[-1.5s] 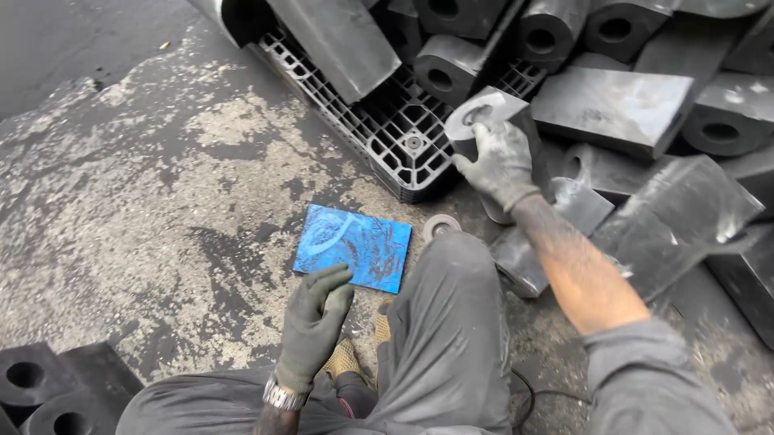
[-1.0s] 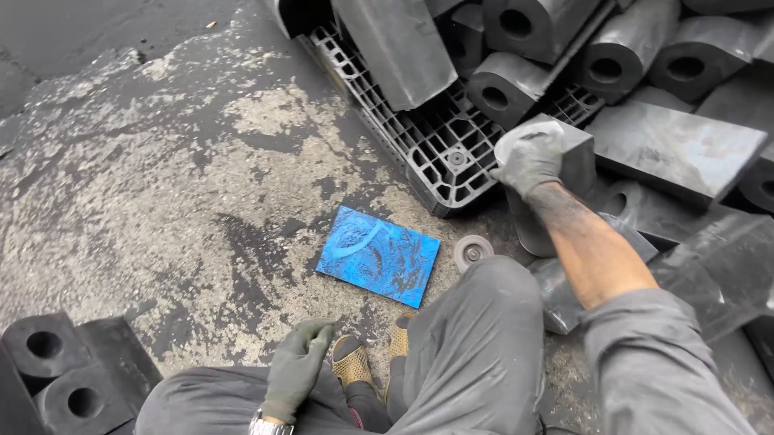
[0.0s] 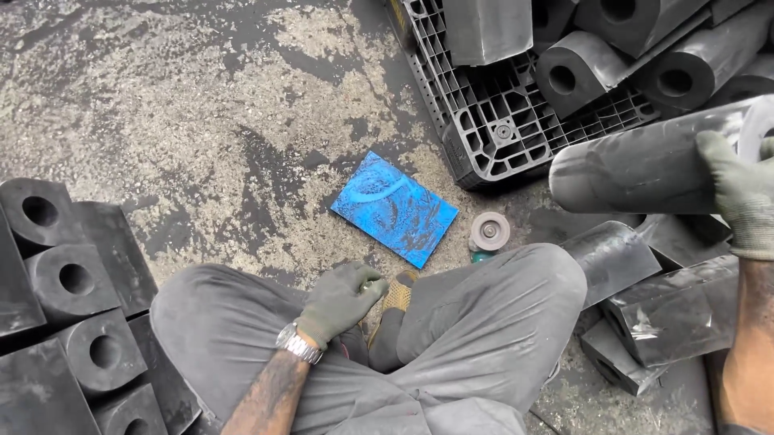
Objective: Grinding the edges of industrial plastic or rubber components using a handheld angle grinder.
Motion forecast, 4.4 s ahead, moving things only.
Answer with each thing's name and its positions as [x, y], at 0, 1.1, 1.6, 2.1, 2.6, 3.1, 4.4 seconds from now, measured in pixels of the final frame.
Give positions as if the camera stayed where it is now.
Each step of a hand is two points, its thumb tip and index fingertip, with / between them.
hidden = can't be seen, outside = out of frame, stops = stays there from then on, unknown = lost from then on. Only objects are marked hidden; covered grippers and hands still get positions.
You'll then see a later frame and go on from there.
dark gray D-shaped rubber block with a bore: [665, 163] [375, 197] [428, 191] [440, 201] [419, 197] [419, 195] [408, 184]
teal angle grinder with green disc: [486, 242] [486, 242] [486, 242] [520, 233] [558, 219] [696, 282] [510, 261]
left hand: [385, 286]/[379, 282] [365, 214]/[340, 183] [485, 219]/[435, 203] [452, 244]/[432, 219] [438, 243]/[429, 205] [420, 227]/[420, 210] [505, 347]/[479, 309]
right hand: [708, 141]/[726, 143] [365, 255]/[380, 223] [559, 293]/[563, 291] [521, 261]/[526, 256] [541, 238]/[549, 233] [750, 264]/[701, 240] [501, 265]/[488, 251]

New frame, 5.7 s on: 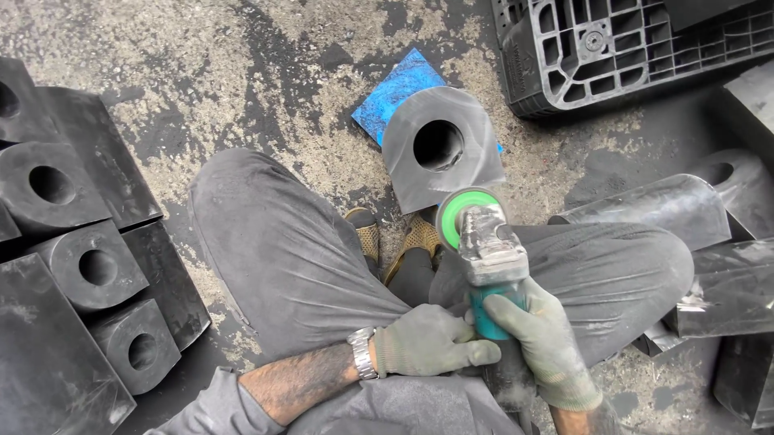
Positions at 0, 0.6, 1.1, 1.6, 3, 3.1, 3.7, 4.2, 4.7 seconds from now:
teal angle grinder with green disc: [493, 284] [494, 284] [476, 291] [468, 292] [509, 269] [481, 272] [471, 268] [494, 260] [588, 270]
left hand: [487, 361]/[492, 357] [482, 362]/[497, 357] [477, 365]/[482, 359] [477, 367]/[484, 359] [491, 344]/[505, 334] [484, 345]/[487, 341] [472, 340]/[496, 332] [486, 343]/[498, 334] [563, 374]/[522, 328]
right hand: [497, 296]/[487, 280] [490, 298]/[482, 278] [474, 304]/[469, 279] [471, 306]/[467, 282] [499, 275]/[492, 260] [479, 281]/[473, 262] [475, 276]/[471, 262] [489, 269]/[482, 251] [595, 276]/[567, 255]

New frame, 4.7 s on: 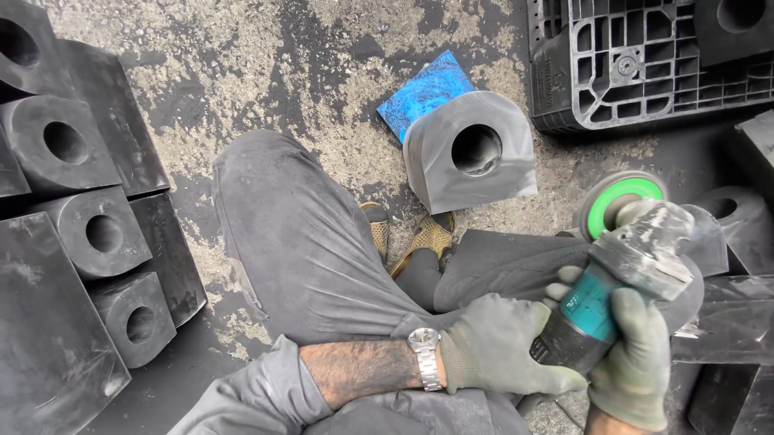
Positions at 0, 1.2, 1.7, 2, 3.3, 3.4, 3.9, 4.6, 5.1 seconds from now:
dark gray D-shaped rubber block with a bore: [470, 152] [474, 166] [463, 169] [459, 173] [463, 174] [463, 174] [461, 174] [460, 169] [456, 164]
teal angle grinder with green disc: [608, 280] [492, 306] [495, 306] [518, 304] [516, 285] [532, 278] [538, 281] [495, 313] [559, 295]
left hand: [576, 379]/[533, 332] [462, 149]/[459, 113] [451, 149]/[467, 105] [456, 152]/[479, 109] [455, 153]/[468, 113] [456, 151]/[467, 112] [454, 149]/[464, 111] [454, 148]/[460, 111] [445, 151]/[427, 120]
right hand: [615, 287]/[586, 265] [487, 305]/[480, 294] [487, 310]/[480, 299] [503, 304]/[491, 299] [497, 288]/[489, 276] [511, 281]/[502, 271] [519, 284]/[507, 278] [489, 309]/[481, 299] [555, 290]/[540, 272]

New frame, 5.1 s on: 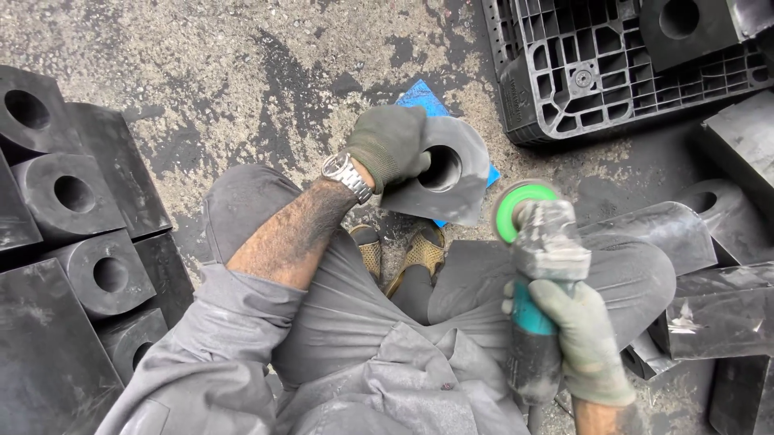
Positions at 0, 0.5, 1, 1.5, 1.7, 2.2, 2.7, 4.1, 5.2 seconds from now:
dark gray D-shaped rubber block with a bore: [437, 170] [450, 167] [442, 174] [449, 173] [449, 173] [449, 175] [450, 176] [456, 179] [450, 175]
teal angle grinder with green disc: [543, 288] [473, 307] [482, 305] [495, 307] [501, 300] [492, 295] [501, 288] [525, 281] [563, 275]
left hand: [422, 158]/[403, 130] [456, 149]/[475, 111] [452, 155]/[477, 123] [456, 154]/[478, 113] [454, 154]/[478, 112] [456, 152]/[477, 114] [456, 156]/[474, 117] [455, 158]/[464, 118] [441, 156]/[446, 128]
right hand: [537, 283]/[524, 267] [459, 310]/[454, 299] [471, 304]/[465, 292] [483, 308]/[476, 297] [486, 306]/[478, 294] [477, 300]/[472, 291] [482, 292]/[476, 278] [508, 283]/[499, 277] [559, 274]/[542, 261]

